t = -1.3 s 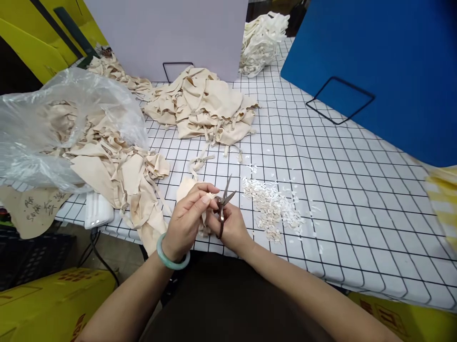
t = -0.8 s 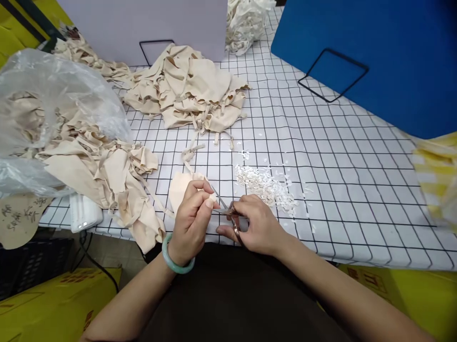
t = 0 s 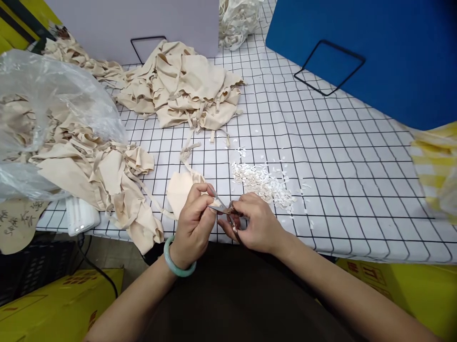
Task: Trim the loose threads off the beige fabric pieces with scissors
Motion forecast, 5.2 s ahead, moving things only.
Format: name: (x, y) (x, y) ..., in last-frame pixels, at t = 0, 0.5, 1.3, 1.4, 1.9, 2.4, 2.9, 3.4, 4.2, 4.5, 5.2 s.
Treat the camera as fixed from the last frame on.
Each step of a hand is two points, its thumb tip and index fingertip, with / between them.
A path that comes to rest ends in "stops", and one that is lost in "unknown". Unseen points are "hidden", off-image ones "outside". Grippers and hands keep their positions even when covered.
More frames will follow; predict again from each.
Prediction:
metal scissors: (228, 211) (229, 211) (252, 214) (255, 214) (260, 207) (266, 202) (241, 208) (229, 225) (231, 233) (236, 228) (243, 211)
beige fabric piece: (183, 191) (184, 191) (193, 194) (194, 194) (200, 203) (210, 44) (218, 70) (218, 70) (218, 70) (218, 70) hidden
beige fabric piece: (141, 160) (141, 160) (141, 160) (141, 160) (141, 160) (141, 160) (141, 160) (133, 163) (197, 188) (192, 187) (187, 196)
left hand: (216, 204)/(218, 220) (220, 205)/(225, 218) (250, 206)/(252, 220) (251, 205)/(251, 219) (185, 211)/(195, 206) (197, 105)/(200, 84) (246, 220)/(251, 194) (147, 170)/(147, 164) (178, 174)/(188, 165) (175, 164)/(177, 166) (215, 239)/(211, 235)
right hand: (220, 220)/(237, 226) (221, 218)/(239, 228) (238, 219)/(263, 235) (241, 218)/(268, 235) (246, 209)/(256, 193) (249, 203)/(259, 192) (232, 220)/(230, 210) (216, 235)/(225, 219) (219, 239)/(219, 230) (223, 235)/(223, 227) (230, 220)/(222, 218)

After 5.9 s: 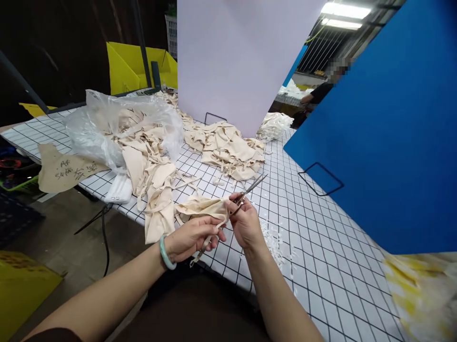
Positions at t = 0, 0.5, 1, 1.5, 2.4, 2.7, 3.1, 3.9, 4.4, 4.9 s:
metal scissors: (242, 197) (243, 203) (232, 219) (242, 231) (239, 244) (239, 246) (240, 246) (251, 255) (294, 256) (245, 230)
beige fabric piece: (206, 209) (206, 208) (218, 205) (208, 207) (215, 209) (215, 209) (215, 210) (223, 212) (218, 237) (209, 240)
left hand: (223, 228)/(225, 228) (219, 220)/(222, 228) (213, 209)/(219, 220) (222, 212)/(227, 226) (235, 225)/(234, 241) (235, 228)/(233, 243) (236, 230)/(236, 244) (252, 239)/(251, 253) (220, 214)/(221, 218) (220, 209)/(222, 211)
right hand: (226, 201)/(232, 200) (230, 207)/(235, 204) (216, 219)/(221, 218) (223, 235)/(224, 233) (226, 252)/(243, 262) (226, 253)/(244, 264) (226, 253)/(245, 265) (239, 257)/(258, 279) (272, 250)/(271, 254) (232, 228)/(236, 227)

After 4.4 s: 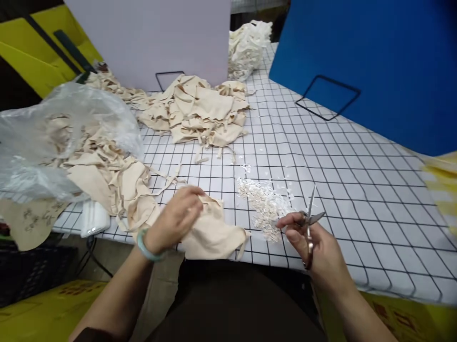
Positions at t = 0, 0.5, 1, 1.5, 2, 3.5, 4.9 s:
metal scissors: (308, 222) (243, 209) (233, 203) (223, 188) (208, 190) (250, 231) (265, 230)
beige fabric piece: (212, 233) (209, 231) (207, 231) (201, 224) (200, 233) (186, 225) (194, 225)
left hand: (204, 206)/(208, 209) (208, 194)/(212, 194) (202, 199)/(207, 201) (188, 220)/(193, 230) (190, 225)/(197, 241) (237, 219)/(242, 234) (252, 218)/(259, 231)
right hand: (279, 225)/(280, 224) (226, 214)/(232, 208) (215, 206)/(221, 201) (204, 209)/(207, 206) (190, 211)/(193, 203) (233, 246)/(254, 249) (249, 236)/(271, 253)

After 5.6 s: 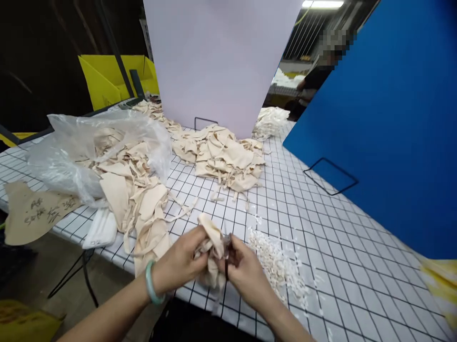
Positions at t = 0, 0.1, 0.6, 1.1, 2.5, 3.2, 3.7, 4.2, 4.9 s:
metal scissors: (226, 251) (245, 196) (206, 191) (216, 188) (207, 189) (236, 233) (225, 229) (212, 227) (234, 242)
beige fabric piece: (212, 250) (228, 198) (224, 156) hidden hidden hidden hidden hidden hidden
beige fabric piece: (151, 231) (151, 231) (151, 231) (151, 244) (183, 215) (196, 235) (200, 238) (190, 239) (211, 232)
left hand: (210, 244)/(223, 239) (221, 198)/(233, 191) (181, 224)/(191, 228) (147, 206)/(164, 201) (171, 228)/(175, 217) (186, 214)/(189, 211) (208, 228)/(209, 222) (179, 238)/(174, 233) (188, 238)/(190, 235)
right hand: (214, 253)/(218, 248) (224, 204)/(229, 199) (202, 197)/(206, 193) (205, 193)/(211, 191) (179, 216)/(194, 206) (225, 241)/(237, 244) (225, 240)/(227, 235) (210, 239)/(216, 232) (221, 246)/(229, 243)

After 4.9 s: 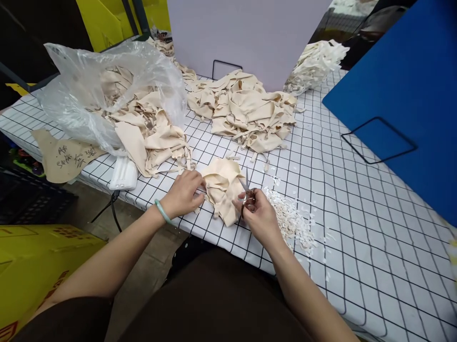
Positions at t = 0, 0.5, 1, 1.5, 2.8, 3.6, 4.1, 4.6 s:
metal scissors: (248, 197) (233, 199) (246, 204) (261, 213) (267, 235) (284, 241) (251, 206) (293, 198)
beige fabric piece: (224, 188) (214, 193) (219, 189) (231, 188) (251, 193) (251, 195) (230, 211) (227, 200)
left hand: (201, 191)/(203, 188) (220, 197)/(213, 202) (234, 207)/(233, 217) (256, 199)/(261, 215) (266, 219)/(269, 237) (283, 224)/(280, 238) (209, 194)/(206, 209) (251, 230)/(247, 229)
right hand: (234, 199)/(242, 198) (219, 206)/(227, 198) (227, 211)/(238, 203) (242, 222)/(246, 217) (254, 244)/(278, 258) (274, 245)/(290, 265) (257, 218)/(261, 216) (264, 202)/(275, 202)

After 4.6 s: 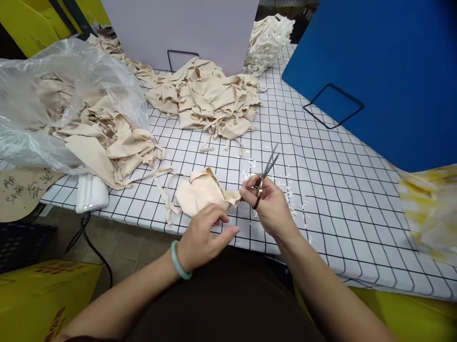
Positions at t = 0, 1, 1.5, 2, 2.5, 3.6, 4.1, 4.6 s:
metal scissors: (262, 178) (225, 177) (230, 179) (236, 200) (239, 213) (238, 222) (243, 222) (271, 227)
beige fabric piece: (203, 195) (198, 193) (202, 195) (212, 188) (219, 190) (222, 192) (221, 190) (225, 194)
left hand: (230, 219)/(227, 219) (148, 311)/(165, 286) (205, 212)/(209, 221) (205, 204)/(215, 218) (215, 199)/(223, 214) (235, 210)/(239, 227) (240, 210)/(241, 226) (263, 215)/(262, 229)
right hand: (237, 189)/(248, 186) (215, 190)/(218, 183) (216, 192)/(217, 185) (210, 216)/(212, 208) (220, 223)/(224, 220) (225, 238)/(246, 240) (230, 235)/(252, 241) (262, 230)/(274, 246)

